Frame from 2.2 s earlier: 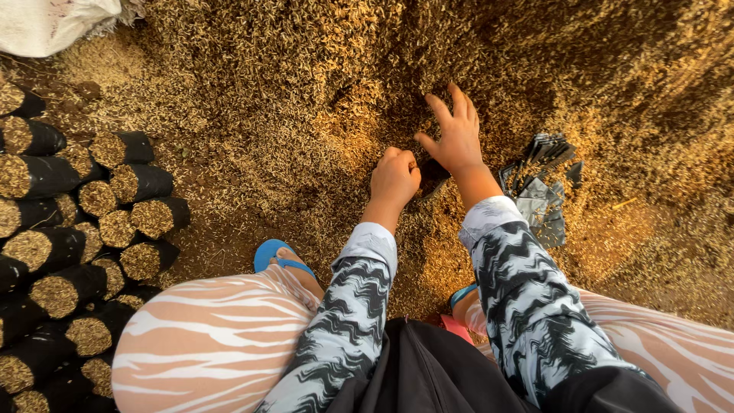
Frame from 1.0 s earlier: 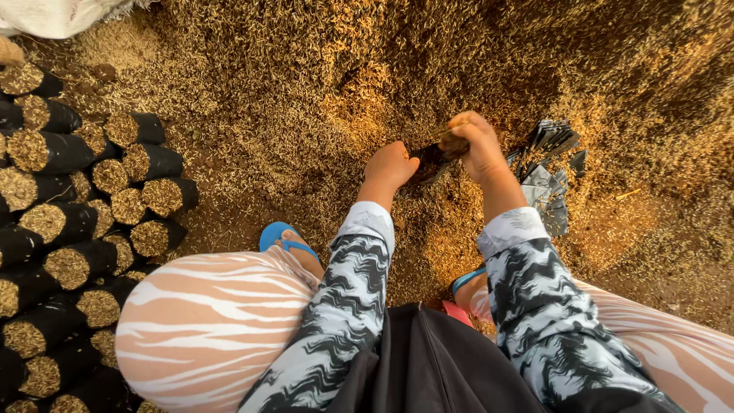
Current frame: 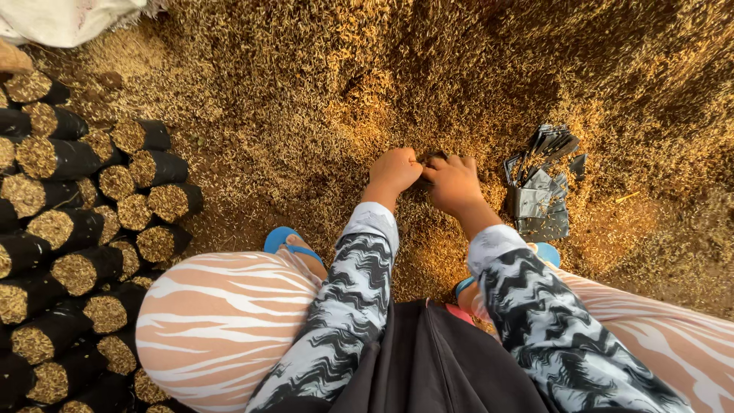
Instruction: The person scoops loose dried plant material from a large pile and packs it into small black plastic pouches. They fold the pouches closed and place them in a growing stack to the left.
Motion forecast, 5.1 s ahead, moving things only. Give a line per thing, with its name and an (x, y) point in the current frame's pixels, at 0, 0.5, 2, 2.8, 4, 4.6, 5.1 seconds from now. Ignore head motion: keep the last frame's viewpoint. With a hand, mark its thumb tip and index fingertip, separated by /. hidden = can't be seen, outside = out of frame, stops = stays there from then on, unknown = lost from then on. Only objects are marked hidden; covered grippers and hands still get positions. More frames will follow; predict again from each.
left hand: (413, 166)/(412, 170) (423, 148)/(422, 147) (426, 139)/(418, 139) (428, 168)/(403, 180) (409, 164)/(406, 169) stops
right hand: (436, 193)/(426, 174) (438, 176)/(460, 160) (457, 152)/(441, 142) (458, 152)/(460, 140) (437, 149)/(433, 143) (527, 90)/(542, 65) (460, 108)/(477, 83)

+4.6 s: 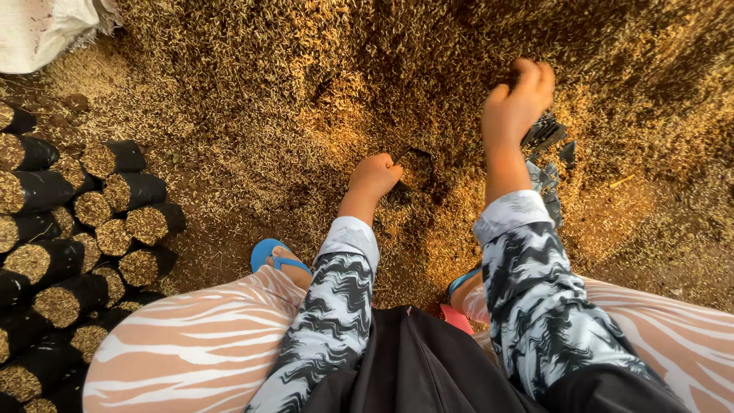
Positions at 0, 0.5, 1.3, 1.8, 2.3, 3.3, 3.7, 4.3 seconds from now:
left hand: (397, 170)/(391, 177) (395, 172)/(389, 179) (395, 170)/(389, 174) (398, 162)/(393, 167) (413, 175)/(393, 187) (399, 177)/(391, 186) stops
right hand: (507, 90)/(519, 63) (440, 112)/(455, 86) (421, 141)/(418, 144) (414, 206)/(409, 166) (452, 163)/(447, 144) (444, 143)/(440, 138) (428, 175)/(418, 163) (453, 192)/(481, 182)

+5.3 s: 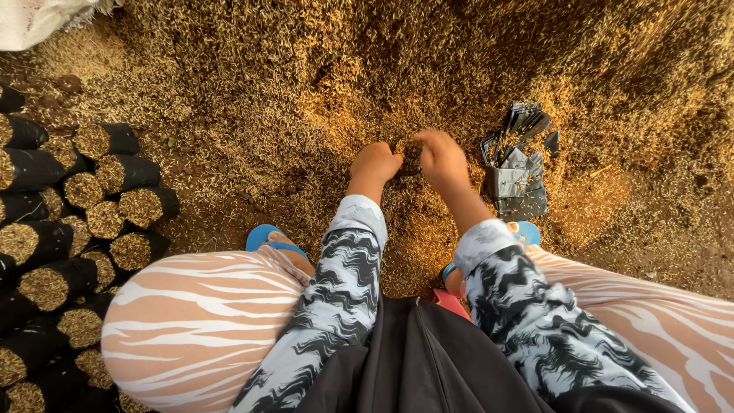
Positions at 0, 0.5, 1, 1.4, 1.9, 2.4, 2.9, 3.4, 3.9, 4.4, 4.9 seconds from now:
black plastic pouch filled with husks: (408, 156) (406, 157) (410, 154) (408, 156) (413, 160) (409, 161) (403, 162) (412, 164) (320, 30) (13, 148) (35, 205)
left hand: (396, 160)/(389, 168) (396, 159)/(390, 160) (405, 146)/(400, 144) (409, 157)/(392, 145) (396, 144)/(381, 138) (397, 161)/(384, 177) (394, 157)/(388, 164) (387, 160)/(387, 163) (291, 15)/(296, 44) (18, 176)/(29, 175) (54, 224)/(63, 222)
right hand: (423, 143)/(415, 131) (410, 171)/(407, 152) (413, 145)/(417, 144) (417, 159)/(432, 152) (431, 180)/(444, 166) (428, 148)/(426, 139) (402, 173)/(401, 143) (436, 147)/(431, 146) (418, 61)/(399, 68) (347, 113)/(345, 115) (335, 126)/(334, 125)

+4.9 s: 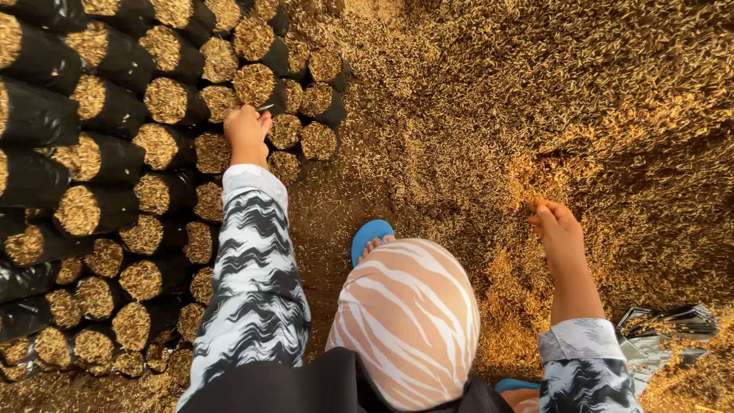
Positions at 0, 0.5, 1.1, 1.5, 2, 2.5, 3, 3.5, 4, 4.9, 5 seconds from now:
black plastic pouch: (625, 350) (625, 350) (625, 350) (639, 338) (613, 303) (599, 296) (582, 286) (574, 280) (583, 278) (582, 262) (585, 268)
flat black plastic pouch: hidden hidden hidden hidden (660, 360) outside stops
left hand: (250, 107)/(255, 109) (323, 113)/(329, 119) outside (626, 313)/(622, 307) (604, 320)/(596, 308) (643, 317)/(626, 297) (609, 292)/(600, 285) (595, 281)/(591, 275) (599, 278)/(595, 279) (602, 263)/(590, 265) (607, 274)/(597, 273)
right hand: (542, 207)/(535, 201) (552, 217)/(546, 210) (675, 301)/(676, 299) (627, 355)/(648, 346) (650, 321)/(650, 317) (617, 303)/(622, 311) (599, 310)/(597, 309) (594, 296)/(593, 298) (610, 294)/(615, 288) (611, 283)/(610, 279) (605, 283)/(610, 280)

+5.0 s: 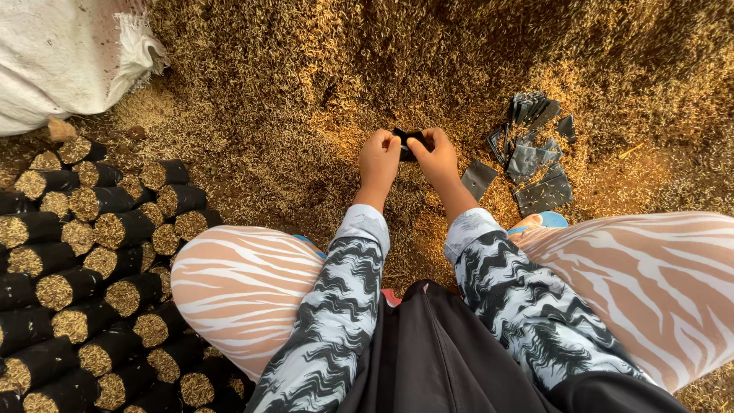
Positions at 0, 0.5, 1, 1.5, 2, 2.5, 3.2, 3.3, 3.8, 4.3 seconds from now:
black plastic pouch: (409, 145) (410, 163) (411, 165) (396, 157) (396, 140) (410, 144) (416, 128) (413, 134) (396, 155) (401, 153)
left hand: (397, 139)/(394, 144) (397, 168)/(391, 148) (401, 167)/(388, 169) (374, 150)/(374, 153) (371, 145)/(371, 149) (389, 143)/(388, 139) (382, 149)/(387, 140) (377, 136)/(380, 132) (377, 139)/(376, 144) (384, 143)/(379, 143)
right hand: (414, 144)/(419, 138) (422, 158)/(421, 143) (429, 157)/(431, 147) (413, 160)/(412, 159) (421, 105)/(421, 123) (413, 123)/(409, 137) (409, 134)/(411, 150) (397, 151)/(409, 167) (383, 185)/(388, 170) (424, 130)/(412, 135)

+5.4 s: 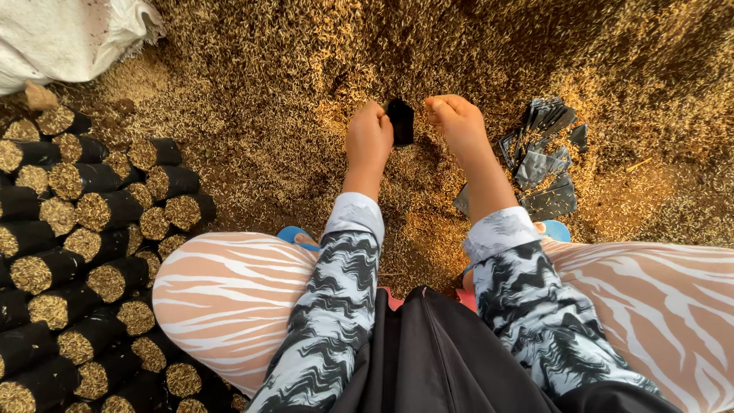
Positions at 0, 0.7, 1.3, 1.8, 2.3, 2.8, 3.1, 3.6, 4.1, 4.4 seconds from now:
black plastic pouch: (399, 123) (409, 124) (421, 130) (422, 135) (429, 141) (433, 143) stops
left hand: (383, 116)/(381, 123) (395, 119)/(391, 123) (408, 130)/(403, 130) (408, 131)/(400, 127) (415, 139)/(409, 126) (420, 135)/(417, 126) (418, 133)/(413, 127) (416, 134)/(409, 130) (417, 138)/(413, 130) (421, 138)/(413, 132)
right hand: (436, 107)/(428, 109) (414, 165)/(422, 145) (449, 96)/(449, 90) (434, 128)/(449, 112) (448, 84)/(462, 64) (442, 94)/(452, 62) (441, 106)/(441, 93) (436, 136)/(438, 121) (442, 116)/(450, 115) (442, 104)/(461, 67)

